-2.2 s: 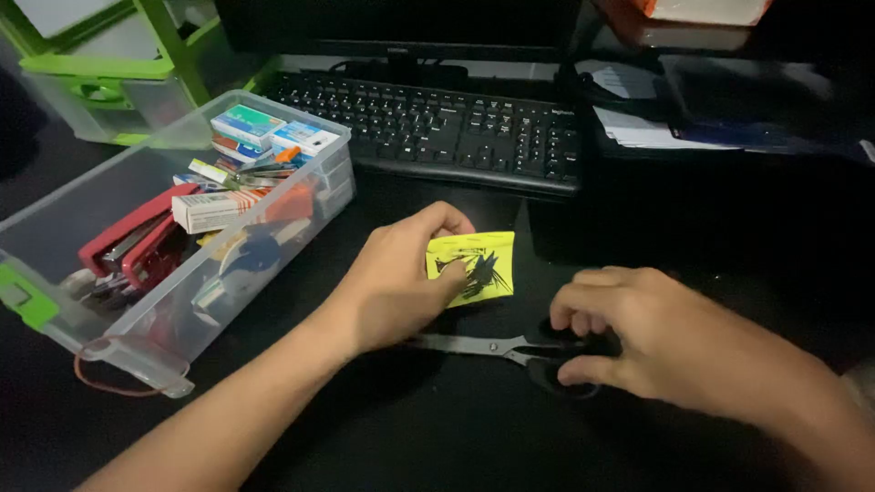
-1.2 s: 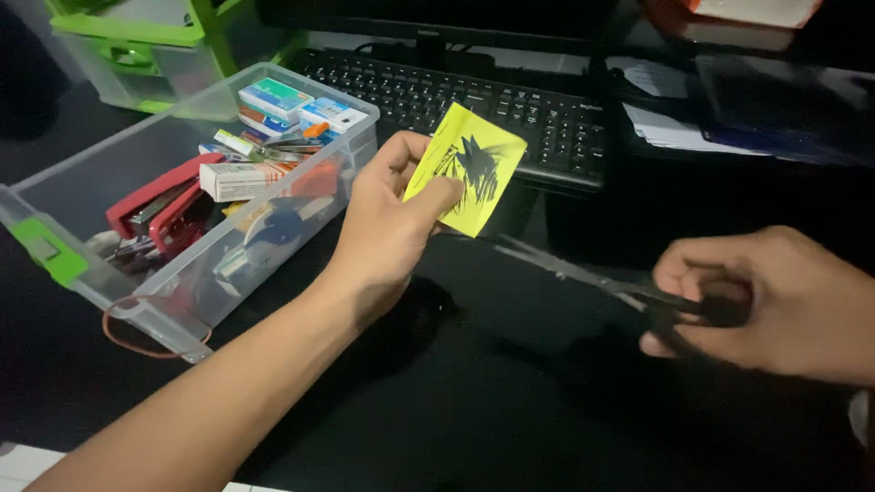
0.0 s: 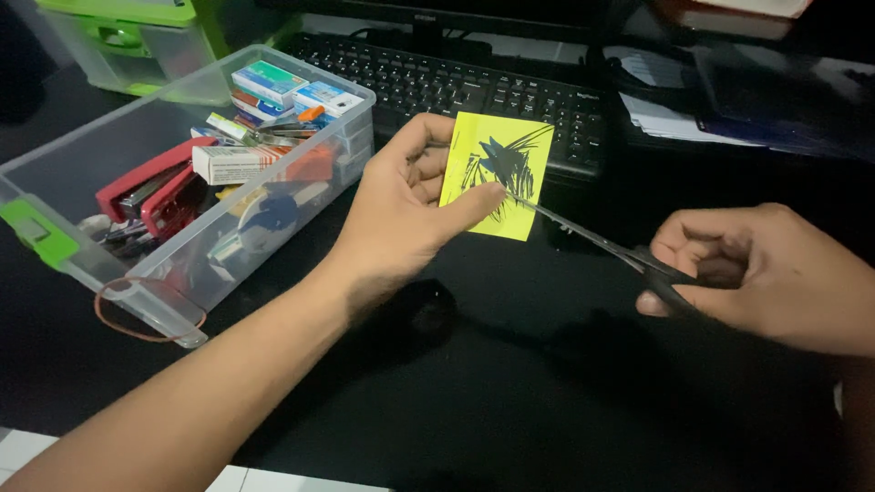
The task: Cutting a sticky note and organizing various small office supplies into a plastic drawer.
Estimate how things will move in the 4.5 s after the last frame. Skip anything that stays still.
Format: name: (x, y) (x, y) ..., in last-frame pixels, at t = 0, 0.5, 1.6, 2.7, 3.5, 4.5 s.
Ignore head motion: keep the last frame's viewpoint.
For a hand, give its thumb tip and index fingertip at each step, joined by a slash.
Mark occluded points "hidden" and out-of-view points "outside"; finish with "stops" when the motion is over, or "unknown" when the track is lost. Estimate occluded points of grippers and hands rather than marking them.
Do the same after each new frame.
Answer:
yellow sticky note with black scribble: (498, 175) (491, 166) (487, 170) (499, 186) (528, 256) (534, 259)
black-handled scissors: (618, 251) (621, 258) (630, 245) (684, 174) (619, 183) (648, 172)
left hand: (497, 193)/(481, 147) (482, 180)/(479, 150) (480, 182)/(484, 152) (491, 189)/(502, 155) (536, 255)/(542, 248) (543, 260)/(554, 245)
right hand: (654, 304)/(683, 285) (658, 309)/(679, 290) (668, 297)/(686, 280) (681, 240)/(692, 227) (589, 266)/(581, 242) (603, 268)/(595, 243)

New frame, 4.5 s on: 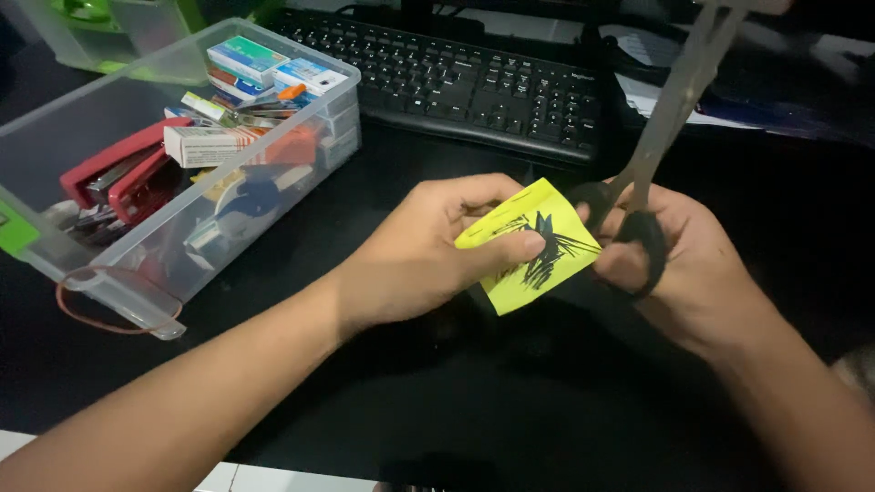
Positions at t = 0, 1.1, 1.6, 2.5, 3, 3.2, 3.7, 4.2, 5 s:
yellow sticky note with black scribble: (529, 246) (504, 189) (453, 131) (471, 141) (490, 149) (495, 155) (495, 156) (487, 153) (499, 163)
black-handled scissors: (648, 157) (582, 165) (535, 199) (548, 200) (569, 203) (565, 206) (561, 207) (569, 200) (563, 199)
left hand: (538, 248)/(549, 232) (526, 218)/(523, 190) (484, 150)/(466, 104) (498, 167)/(473, 113) (504, 179)/(477, 107) (511, 187)/(480, 106) (511, 189)/(489, 106) (506, 182)/(490, 111) (517, 190)/(505, 163)
right hand: (600, 257)/(591, 231) (575, 239)/(572, 228) (546, 271)/(555, 268) (558, 269)/(561, 265) (605, 282)/(599, 276) (602, 282)/(599, 274) (594, 279)/(597, 277) (601, 282)/(596, 268) (589, 278)/(593, 267)

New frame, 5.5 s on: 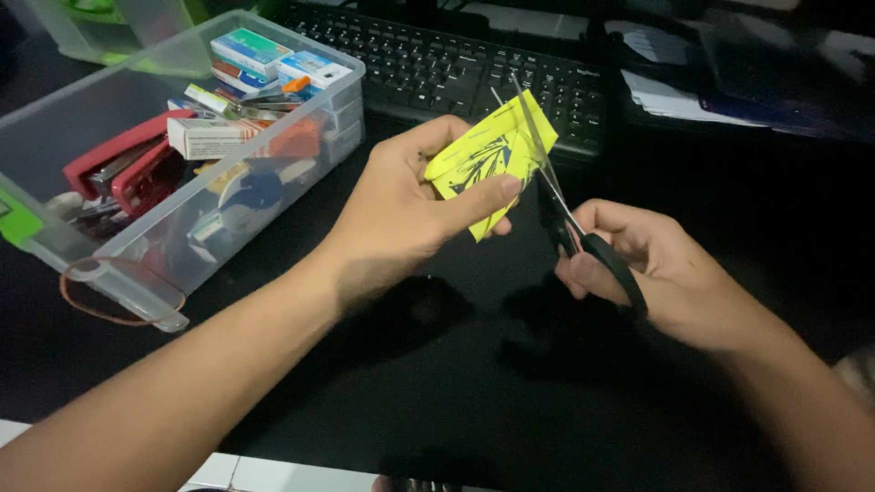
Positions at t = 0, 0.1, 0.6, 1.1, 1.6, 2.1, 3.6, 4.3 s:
yellow sticky note with black scribble: (491, 160) (490, 160) (481, 144) (485, 150) (487, 160) (486, 159) (549, 217) (533, 215)
black-handled scissors: (554, 187) (553, 187) (566, 191) (564, 203) (556, 210) (558, 207) (688, 132) (689, 136)
left hand: (513, 186)/(507, 168) (511, 186)/(506, 168) (494, 171)/(486, 151) (491, 191)/(470, 98) (490, 200)/(474, 97) (488, 199)/(477, 97) (538, 209)/(518, 210) (516, 197)/(500, 190)
right hand: (563, 266)/(566, 265) (564, 264)/(567, 265) (582, 273)/(585, 264) (594, 289)/(600, 272) (592, 290)/(597, 272) (597, 281)/(605, 269) (587, 224)/(628, 169) (589, 235)/(614, 169)

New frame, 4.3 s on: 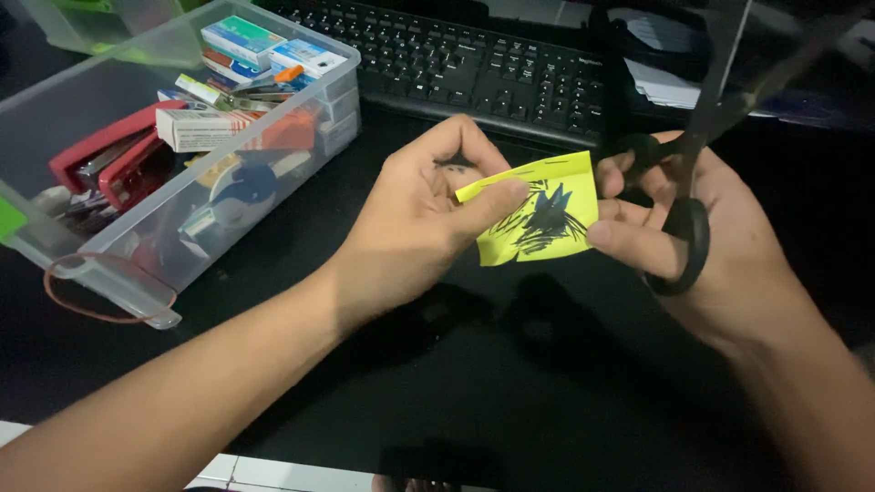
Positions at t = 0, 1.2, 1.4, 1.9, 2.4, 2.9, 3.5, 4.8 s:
yellow sticky note with black scribble: (536, 209) (543, 230) (528, 205) (552, 228) (559, 203) (549, 196) (567, 176) (569, 99)
black-handled scissors: (700, 130) (713, 137) (712, 129) (681, 137) (693, 130) (659, 133) (700, 112) (553, 196)
left hand: (520, 190)/(502, 182) (535, 222)/(521, 196) (515, 189)/(504, 173) (562, 258)/(563, 212) (551, 251)/(553, 190) (528, 220)/(536, 187) (517, 205)/(532, 179) (508, 165)/(464, 153)
right hand: (593, 230)/(621, 163) (600, 244)/(612, 178) (603, 229)/(622, 168) (577, 227)/(614, 170) (590, 207)/(632, 148) (582, 216)/(619, 164) (606, 195)/(642, 154) (533, 282)/(547, 273)

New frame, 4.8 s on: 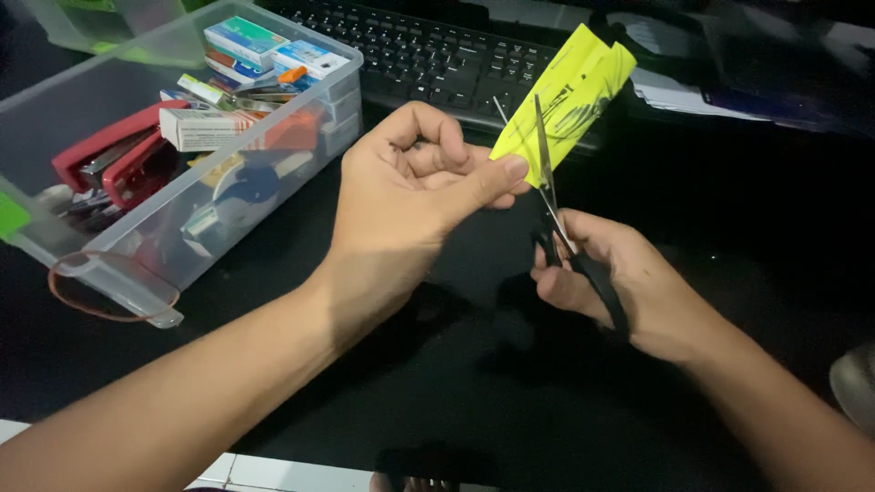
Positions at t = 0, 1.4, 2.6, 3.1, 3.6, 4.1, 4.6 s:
yellow sticky note with black scribble: (565, 104) (553, 112) (572, 166) (569, 166) (535, 119) (580, 160) (572, 178)
black-handled scissors: (550, 198) (542, 206) (561, 223) (559, 222) (592, 195) (689, 141) (680, 162)
left hand: (506, 168)/(463, 157) (499, 164)/(472, 140) (514, 199)/(490, 125) (516, 201)/(495, 128) (492, 168)/(482, 71) (557, 269)/(567, 207) (547, 250)/(575, 226)
right hand: (531, 283)/(545, 275) (537, 295)/(554, 282) (581, 330)/(591, 303) (580, 326)/(596, 306) (578, 289)/(586, 262) (597, 203)/(627, 169) (580, 233)/(629, 159)

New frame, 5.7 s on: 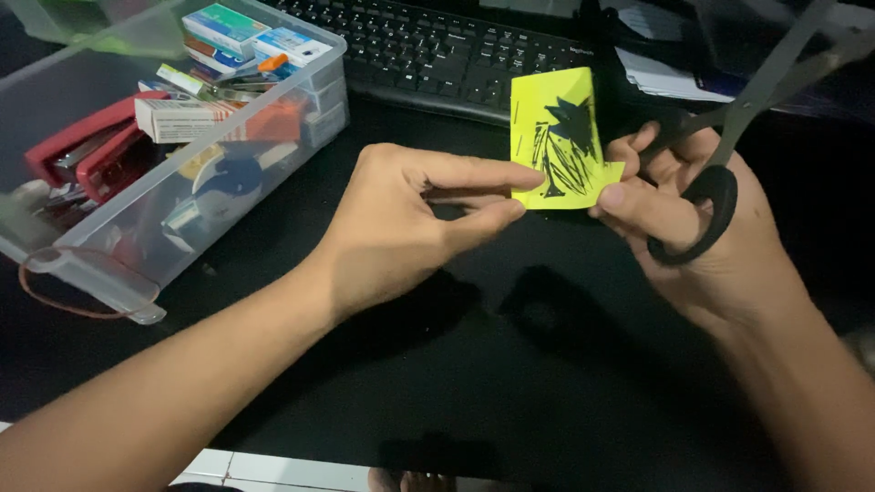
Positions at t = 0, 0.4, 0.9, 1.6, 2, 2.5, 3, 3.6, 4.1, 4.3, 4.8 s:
yellow sticky note with black scribble: (559, 142) (566, 148) (559, 160) (551, 169) (543, 188) (544, 171) (485, 105) (140, 46) outside outside hidden
black-handled scissors: (738, 113) (721, 121) (710, 125) (694, 129) (653, 161) (681, 124) (581, 158) (538, 178) (544, 173) (494, 218) outside
left hand: (507, 210)/(533, 176) (506, 211)/(535, 180) (503, 214)/(530, 186) (530, 238)/(538, 196) (533, 229)/(526, 195) (518, 204)/(511, 188) (514, 184)/(496, 119) outside (204, 95)/outside (396, 389)/(416, 185) outside
right hand: (605, 194)/(631, 155) (595, 207)/(619, 154) (588, 219)/(611, 161) (583, 230)/(600, 160) (561, 245)/(587, 158) (599, 211)/(600, 152) (564, 216)/(580, 173) (540, 232)/(586, 186) (529, 232)/(533, 216) (492, 288)/(501, 248) (457, 314)/(449, 264)

